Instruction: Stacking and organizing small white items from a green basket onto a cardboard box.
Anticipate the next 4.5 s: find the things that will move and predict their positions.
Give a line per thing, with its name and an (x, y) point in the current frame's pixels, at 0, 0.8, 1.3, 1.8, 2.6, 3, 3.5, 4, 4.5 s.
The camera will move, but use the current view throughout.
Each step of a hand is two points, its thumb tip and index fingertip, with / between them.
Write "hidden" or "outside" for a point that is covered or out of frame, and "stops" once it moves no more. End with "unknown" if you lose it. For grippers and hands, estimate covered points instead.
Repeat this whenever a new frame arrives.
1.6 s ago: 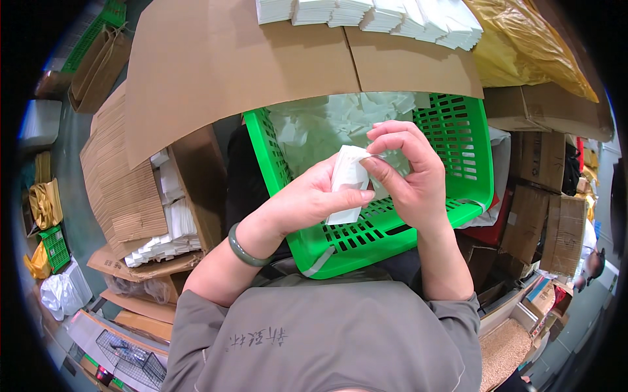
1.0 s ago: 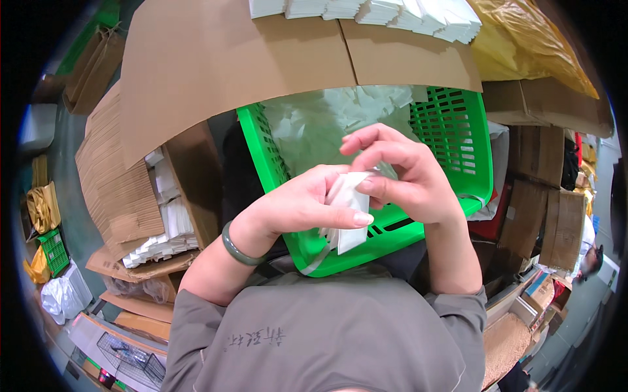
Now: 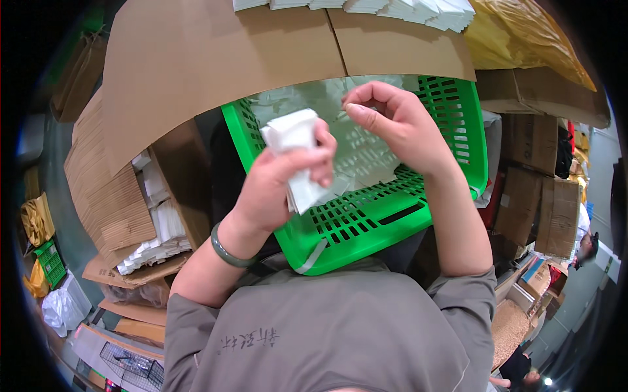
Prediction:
stack of white paper pouches: (297, 160) (283, 142) (310, 154) (295, 150) (321, 167) (311, 164) (319, 164) (290, 147) (282, 143)
white paper pouch: hidden (340, 132) (323, 154) hidden hidden hidden hidden hidden hidden
white paper pouches: hidden hidden hidden hidden (349, 163) (340, 170) (333, 163) hidden hidden
left hand: (317, 148)/(329, 142) (257, 104)/(308, 109) (297, 114)/(337, 125) (305, 126)/(323, 118) (322, 124)/(356, 133) (310, 123)/(352, 126) (307, 127)/(345, 131) (270, 116)/(314, 111) (260, 116)/(305, 105)
right hand: (351, 116)/(350, 116) (349, 148)/(344, 143) (333, 171)/(326, 175) (357, 142)/(365, 133) (357, 167)/(349, 134) (341, 153)/(342, 136) (350, 131)/(353, 119) (345, 121)/(348, 122) (340, 169)/(342, 158)

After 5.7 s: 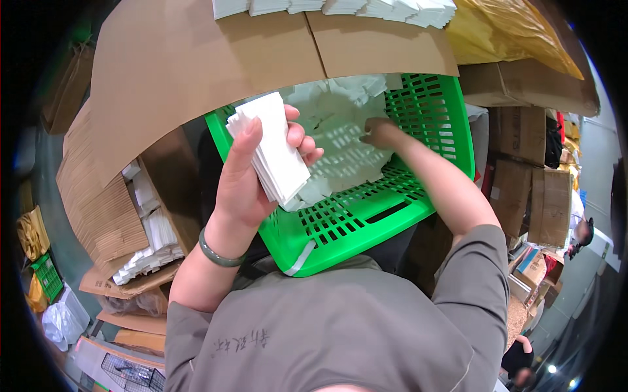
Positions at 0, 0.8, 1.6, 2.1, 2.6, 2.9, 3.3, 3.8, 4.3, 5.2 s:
stack of white paper pouches: (272, 149) (271, 148) (284, 153) (269, 146) (274, 144) (272, 144) (284, 145) (308, 187) (263, 152) (278, 146)
white paper pouch: hidden hidden hidden hidden hidden (337, 123) (347, 180) (325, 189) hidden hidden
left hand: (248, 119)/(295, 113) (255, 122)/(296, 115) (254, 116)/(303, 109) (214, 108)/(285, 100) (222, 104)/(295, 98) (219, 110)/(289, 99) (276, 125)/(302, 107) (326, 196)/(355, 158) (227, 146)/(283, 100) (269, 124)/(302, 106)
right hand: (363, 139)/(367, 130) (356, 125)/(359, 119) (324, 176)/(322, 169) (316, 157)/(314, 151) (303, 172)/(300, 169) (350, 138)/(343, 128) (371, 176)/(361, 161) (337, 177)/(332, 137) (331, 142)/(338, 136) (368, 114)/(366, 97)

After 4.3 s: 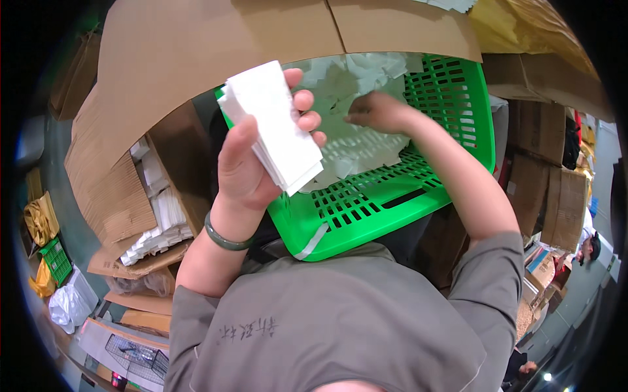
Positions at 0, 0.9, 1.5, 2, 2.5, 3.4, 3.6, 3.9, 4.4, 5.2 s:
stack of white paper pouches: (275, 127) (292, 123) (297, 131) (283, 125) (285, 122) (290, 118) (287, 117) (279, 117) (287, 121) (301, 128)
white paper pouch: hidden (400, 64) (309, 131) hidden hidden hidden hidden hidden hidden hidden
white paper pouch: hidden hidden hidden hidden hidden (352, 119) (350, 125) (339, 115) (324, 104) (371, 101)
white paper pouch: hidden hidden hidden hidden hidden (337, 165) (325, 172) (325, 200) (350, 125) (372, 140)
left hand: (237, 120)/(298, 75) (283, 98)/(318, 83) (274, 102)/(320, 88) (231, 95)/(306, 80) (247, 89)/(309, 77) (313, 114)/(315, 89) (310, 113)/(312, 87) (301, 106)/(298, 79) (304, 110)/(307, 83) (316, 118)/(327, 88)
right hand: (348, 124)/(355, 118) (388, 93)/(386, 77) (336, 161)/(327, 131) (353, 108)/(364, 98) (359, 116)/(359, 110) (358, 154)/(357, 115) (355, 175)/(346, 143) (354, 198)/(340, 168) (362, 153)/(366, 119) (384, 136)/(375, 125)

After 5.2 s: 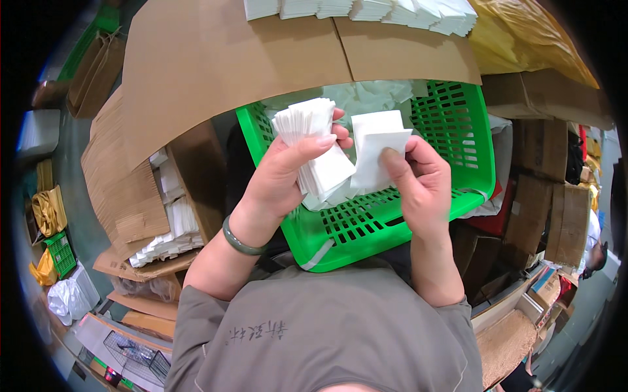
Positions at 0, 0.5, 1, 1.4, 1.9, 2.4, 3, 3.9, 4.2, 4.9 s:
stack of white paper pouches: (314, 147) (328, 159) (332, 171) (335, 173) (321, 162) (297, 138) (292, 143) (300, 138) (296, 135) (311, 152)
white paper pouch: (377, 160) (341, 177) (344, 182) (346, 182) hidden hidden hidden hidden hidden hidden
white paper pouches: hidden hidden hidden hidden hidden hidden hidden (389, 154) (341, 159) (361, 166)
left hand: (327, 139)/(338, 112) (331, 153)/(351, 129) (338, 147)/(366, 147) (334, 138)/(366, 151) (319, 125)/(352, 131) (281, 103)/(314, 104) (259, 113)/(319, 105) (312, 122)/(323, 109) (312, 130)/(326, 112) (337, 148)/(343, 127)
right hand: (387, 157)/(380, 146) (351, 151)/(350, 143) (362, 145)/(372, 140) (359, 140)/(368, 136) (337, 151)/(340, 128) (334, 140)/(333, 99) (329, 191)/(328, 182) (413, 158)/(417, 140) (364, 155)/(369, 142) (370, 147)/(371, 137)

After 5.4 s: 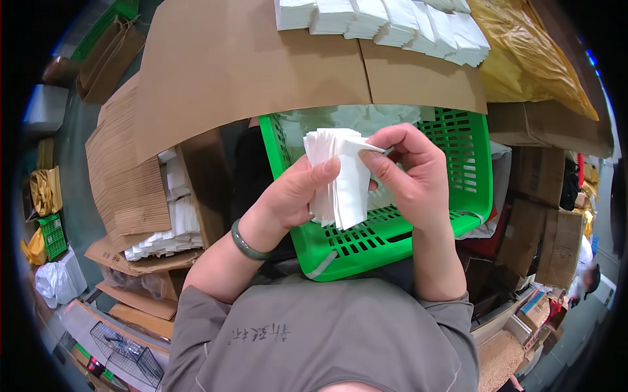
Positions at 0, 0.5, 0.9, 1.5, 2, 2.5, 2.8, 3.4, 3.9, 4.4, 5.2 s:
stack of white paper pouches: (335, 176) (310, 159) (311, 158) (306, 157) (310, 157) (312, 161) (334, 182) (323, 174) (311, 158) (308, 158) (317, 158)
white paper pouches: hidden hidden hidden hidden hidden (366, 168) (371, 250) hidden hidden hidden hidden
left hand: (330, 153)/(363, 147) (263, 131)/(330, 116) (274, 130)/(335, 117) (277, 125)/(334, 118) (280, 127)/(333, 117) (289, 133)/(337, 122) (329, 171)/(362, 157) (314, 153)/(349, 138) (300, 127)/(327, 131) (282, 132)/(322, 131) (318, 135)/(337, 133)
right hand: (365, 160)/(371, 146) (333, 185)/(338, 180) (313, 228)/(313, 223) (315, 201)/(318, 205) (307, 223)/(313, 211) (386, 173)/(380, 165) (391, 206)/(384, 198) (342, 164)/(344, 132) (358, 167)/(365, 138) (365, 97)/(373, 84) (403, 154)/(395, 141)

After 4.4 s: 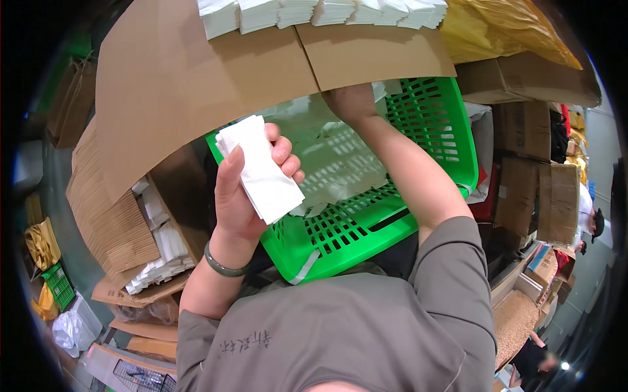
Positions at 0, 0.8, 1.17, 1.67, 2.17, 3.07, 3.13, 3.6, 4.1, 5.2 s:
stack of white paper pouches: (260, 169) (270, 165) (278, 170) (270, 170) (292, 197) (290, 189) (287, 188) (237, 174) (243, 176) (298, 176)
white paper pouch: hidden (365, 115) (336, 155) (292, 173) hidden hidden hidden hidden hidden hidden
white paper pouches: hidden (357, 165) (346, 233) (322, 281) (313, 226) hidden hidden hidden hidden hidden
left hand: (225, 150)/(271, 135) (264, 142)/(288, 133) (292, 175)/(305, 131) (266, 164)/(290, 132) (291, 191)/(328, 165) (289, 176)/(324, 151) (285, 175)/(322, 151) (181, 177)/(251, 130) (186, 176)/(258, 127) (326, 178)/(329, 147)
right hand: (324, 83)/(330, 68) (371, 137)/(361, 125) (350, 188)/(320, 162) (322, 237)/(302, 213) (315, 198)/(315, 172) (312, 163)/(318, 145) (300, 158)/(296, 144) (332, 164)/(331, 150) (326, 169)/(326, 155) (363, 165)/(355, 125)

